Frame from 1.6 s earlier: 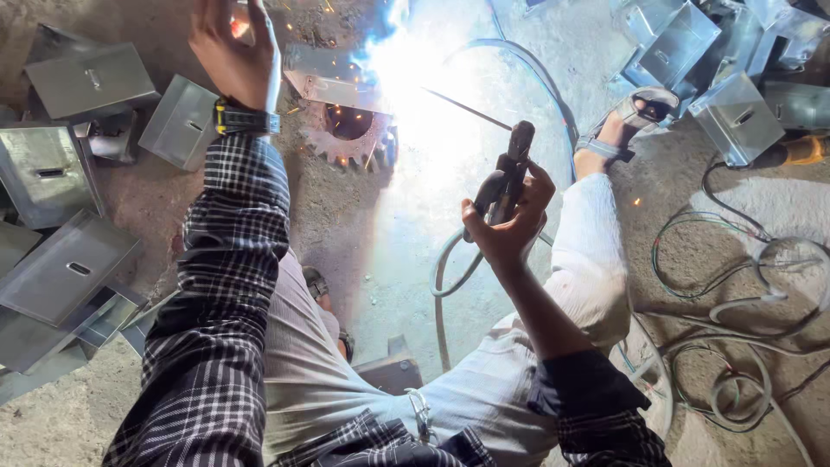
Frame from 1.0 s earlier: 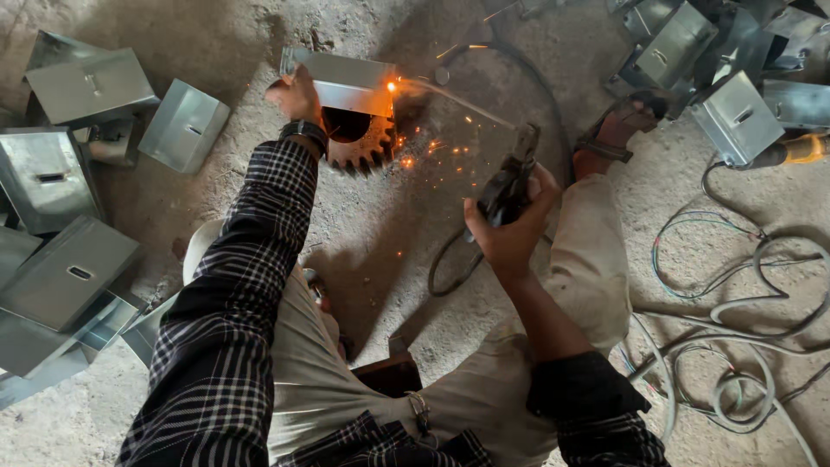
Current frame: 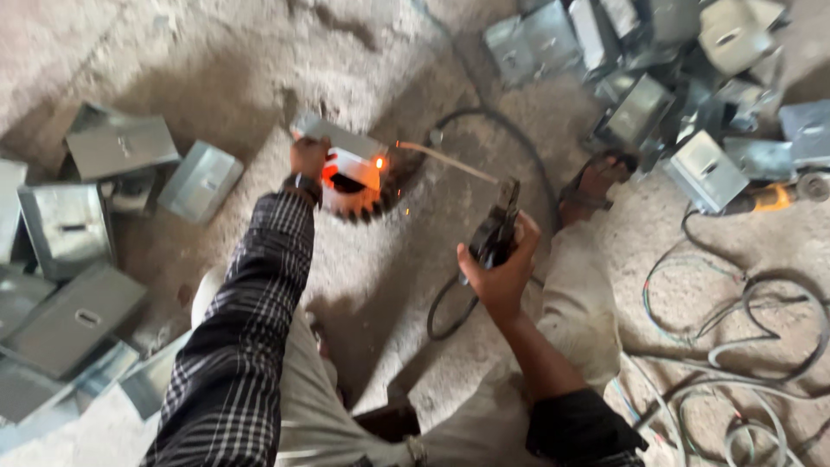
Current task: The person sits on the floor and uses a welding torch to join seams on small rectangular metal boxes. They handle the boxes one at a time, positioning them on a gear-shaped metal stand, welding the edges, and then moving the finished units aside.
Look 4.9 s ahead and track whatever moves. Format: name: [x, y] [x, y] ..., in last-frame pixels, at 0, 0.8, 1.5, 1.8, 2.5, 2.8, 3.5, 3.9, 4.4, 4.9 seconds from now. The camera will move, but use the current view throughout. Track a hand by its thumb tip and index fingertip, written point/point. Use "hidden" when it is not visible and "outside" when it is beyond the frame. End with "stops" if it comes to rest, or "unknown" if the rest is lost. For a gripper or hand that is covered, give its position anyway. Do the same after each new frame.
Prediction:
galvanized sheet metal box: [342, 153] [337, 134] stops
safety glasses with orange arms: [329, 169] hidden hidden hidden hidden [264, 132] stops
left hand: [328, 136]/[328, 138] [251, 95]/[212, 102] [241, 98]/[214, 102] [246, 100]/[218, 103] [241, 95]/[215, 101] [240, 94]/[215, 100] [233, 92]/[209, 99] [232, 90]/[213, 100] [231, 95]/[212, 103] [230, 90]/[206, 96]
right hand: [461, 245]/[514, 213] [455, 247]/[502, 207] [462, 249]/[513, 211] [455, 249]/[501, 208] [454, 250]/[502, 209] [453, 249]/[499, 209] [454, 247]/[501, 207] [451, 248]/[496, 207] [451, 247]/[496, 207] [454, 253]/[510, 216]

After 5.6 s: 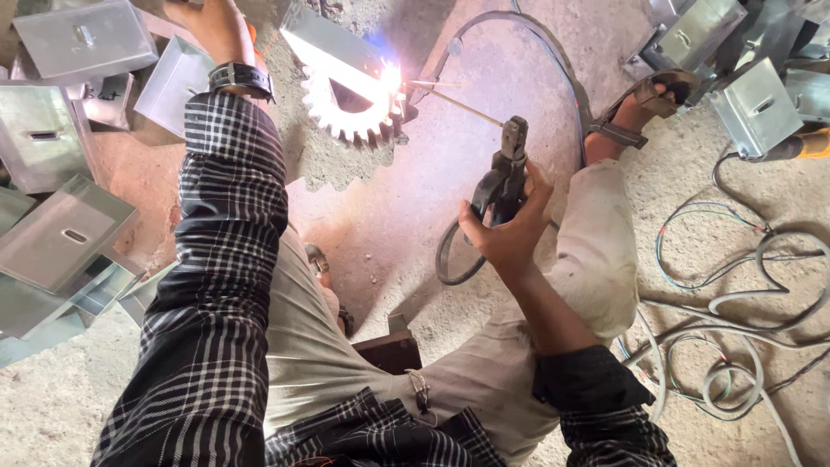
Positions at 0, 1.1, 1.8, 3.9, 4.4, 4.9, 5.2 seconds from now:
black welding electrode holder with rod: [503, 179] [509, 183] [504, 182] [500, 169] [500, 167] [528, 161] [548, 157]
galvanized sheet metal box: [338, 53] [338, 53] [338, 53] [338, 53] [338, 53] [338, 53] [359, 67]
safety glasses with orange arms: [252, 35] hidden [257, 37] hidden hidden [238, 1] [271, 0]
right hand: [464, 203]/[523, 161] [467, 205]/[533, 170] [464, 204]/[524, 162] [459, 187]/[521, 151] [458, 189]/[522, 152] [482, 177]/[560, 148] [501, 168]/[582, 146]

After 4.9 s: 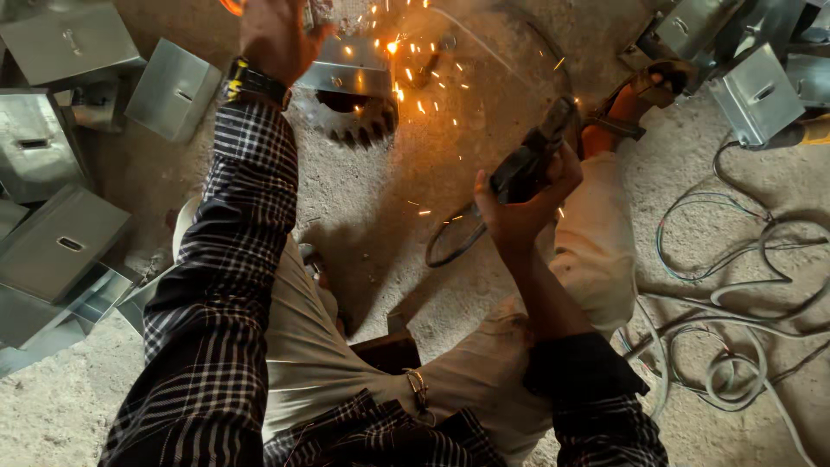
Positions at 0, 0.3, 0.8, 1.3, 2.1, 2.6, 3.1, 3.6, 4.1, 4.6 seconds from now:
black welding electrode holder with rod: [528, 158] [547, 154] [602, 143] [594, 144] [606, 155] [665, 189] [680, 215] [647, 181] [575, 144] [547, 139]
galvanized sheet metal box: [344, 67] [358, 65] outside [276, 7] outside [430, 112] [625, 12] outside stops
galvanized sheet metal box: [140, 302] [140, 302] [140, 302] [140, 302] [140, 302] [140, 302] [140, 302] [140, 302] [140, 302] [147, 335]
safety glasses with orange arms: [237, 6] [270, 6] hidden hidden hidden [352, 4] outside [313, 147] [217, 258] [202, 324]
left hand: [335, 47]/outside [335, 60]/[341, 27] outside [305, 12]/outside outside [387, 93]/[399, 79] outside [155, 125]/[137, 117] [259, 264]/[247, 268] [226, 277]/[214, 286]
right hand: [483, 175]/[559, 145] [501, 166]/[581, 142] [553, 149]/[633, 139] [550, 149]/[630, 137] [569, 154]/[643, 152] [650, 170]/[704, 192] [665, 196]/[708, 224] [624, 167]/[680, 180] [551, 143]/[598, 127] [527, 153]/[563, 125]

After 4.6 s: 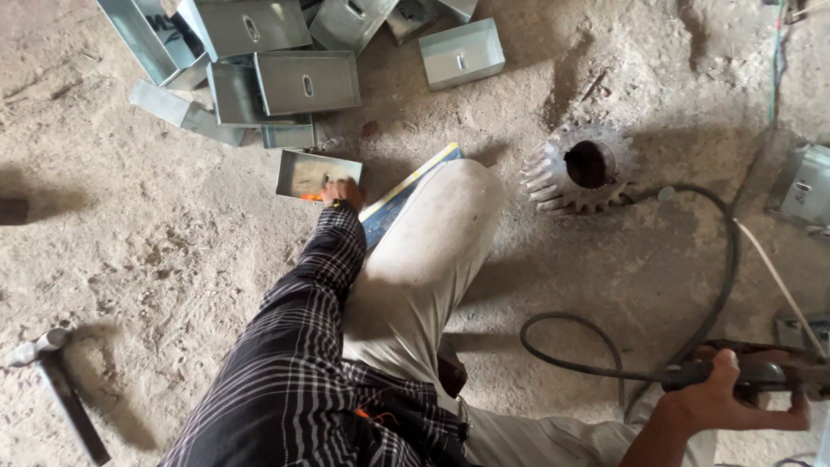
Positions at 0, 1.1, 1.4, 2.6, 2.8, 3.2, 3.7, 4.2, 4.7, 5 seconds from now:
black welding electrode holder with rod: [750, 376] [739, 381] [741, 371] [732, 363] [729, 362] [728, 354] [726, 353] [721, 351] [719, 350] [712, 351]
galvanized sheet metal box: [319, 176] [709, 168] [704, 165] outside stops
safety glasses with orange arms: [313, 196] hidden hidden [602, 49] [607, 50] [608, 52] [611, 55] [607, 51] [610, 55] [616, 61]
left hand: [364, 185]/[347, 181] [625, 206]/[613, 203] [618, 210]/[614, 199] outside/[620, 6] outside/[621, 9] [630, 1]/[619, 15] [636, 3]/[623, 16] [626, 1]/[612, 17] [629, 11]/[621, 17] [629, 16]/[612, 21]
right hand: [716, 365]/[780, 383] [706, 355]/[785, 394] [698, 345]/[785, 380] [679, 341]/[765, 366] [677, 339]/[765, 364] [676, 334]/[765, 359] [675, 333]/[764, 356] [669, 330]/[758, 354] [668, 330]/[758, 352] [664, 333]/[752, 356]

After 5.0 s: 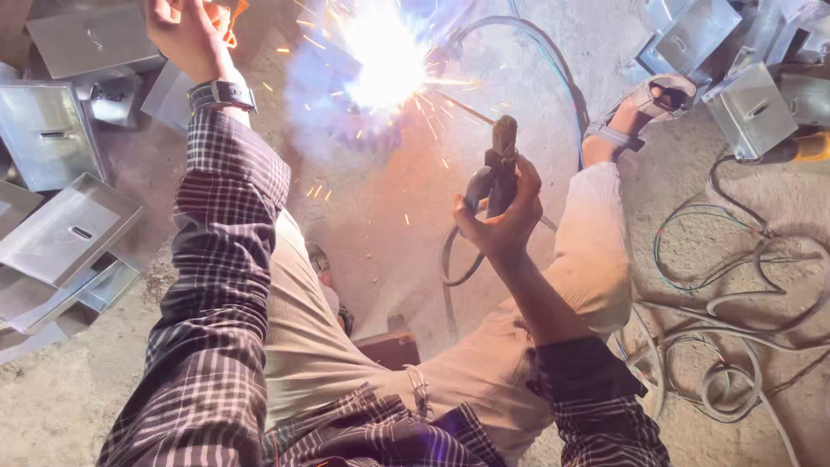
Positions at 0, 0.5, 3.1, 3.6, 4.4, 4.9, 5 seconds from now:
galvanized sheet metal box: [352, 48] [352, 48] [352, 48] [365, 81] [359, 77] [352, 61] [352, 61]
safety glasses with orange arms: [231, 19] [218, 6] [251, 9] [300, 52] [301, 22] [261, 29] [240, 13]
left hand: outside outside [334, 45]/[328, 7] [350, 101]/[352, 93] [342, 65]/[346, 62] [328, 40]/[329, 30] [304, 15]/[307, 8]

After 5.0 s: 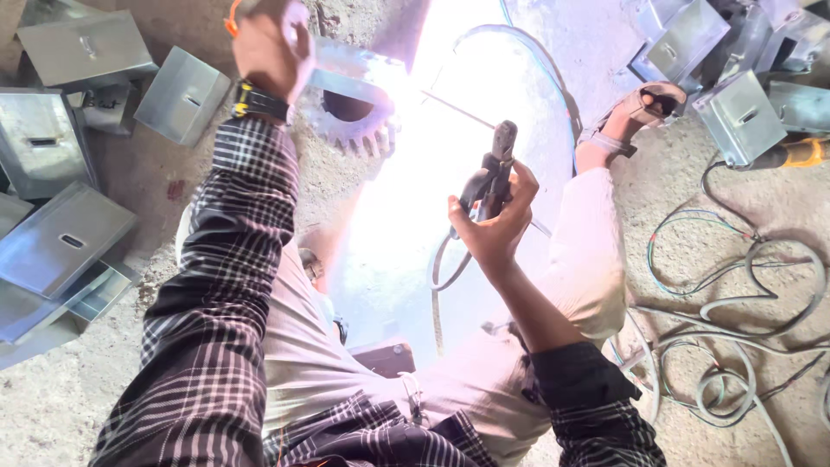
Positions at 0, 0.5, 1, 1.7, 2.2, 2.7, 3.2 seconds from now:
safety glasses with orange arms: [235, 19] hidden hidden hidden hidden [328, 78] [283, 28]
left hand: [298, 20]/[301, 13] [274, 0]/outside outside [272, 21]/[234, 23] [277, 16]/[240, 22] [325, 42]/[324, 39] [359, 58]/[357, 54]
right hand: [452, 196]/[510, 160] [455, 198]/[510, 159] [452, 195]/[510, 157] [451, 193]/[509, 157] [453, 192]/[512, 156] [463, 189]/[530, 162] [455, 194]/[520, 164]

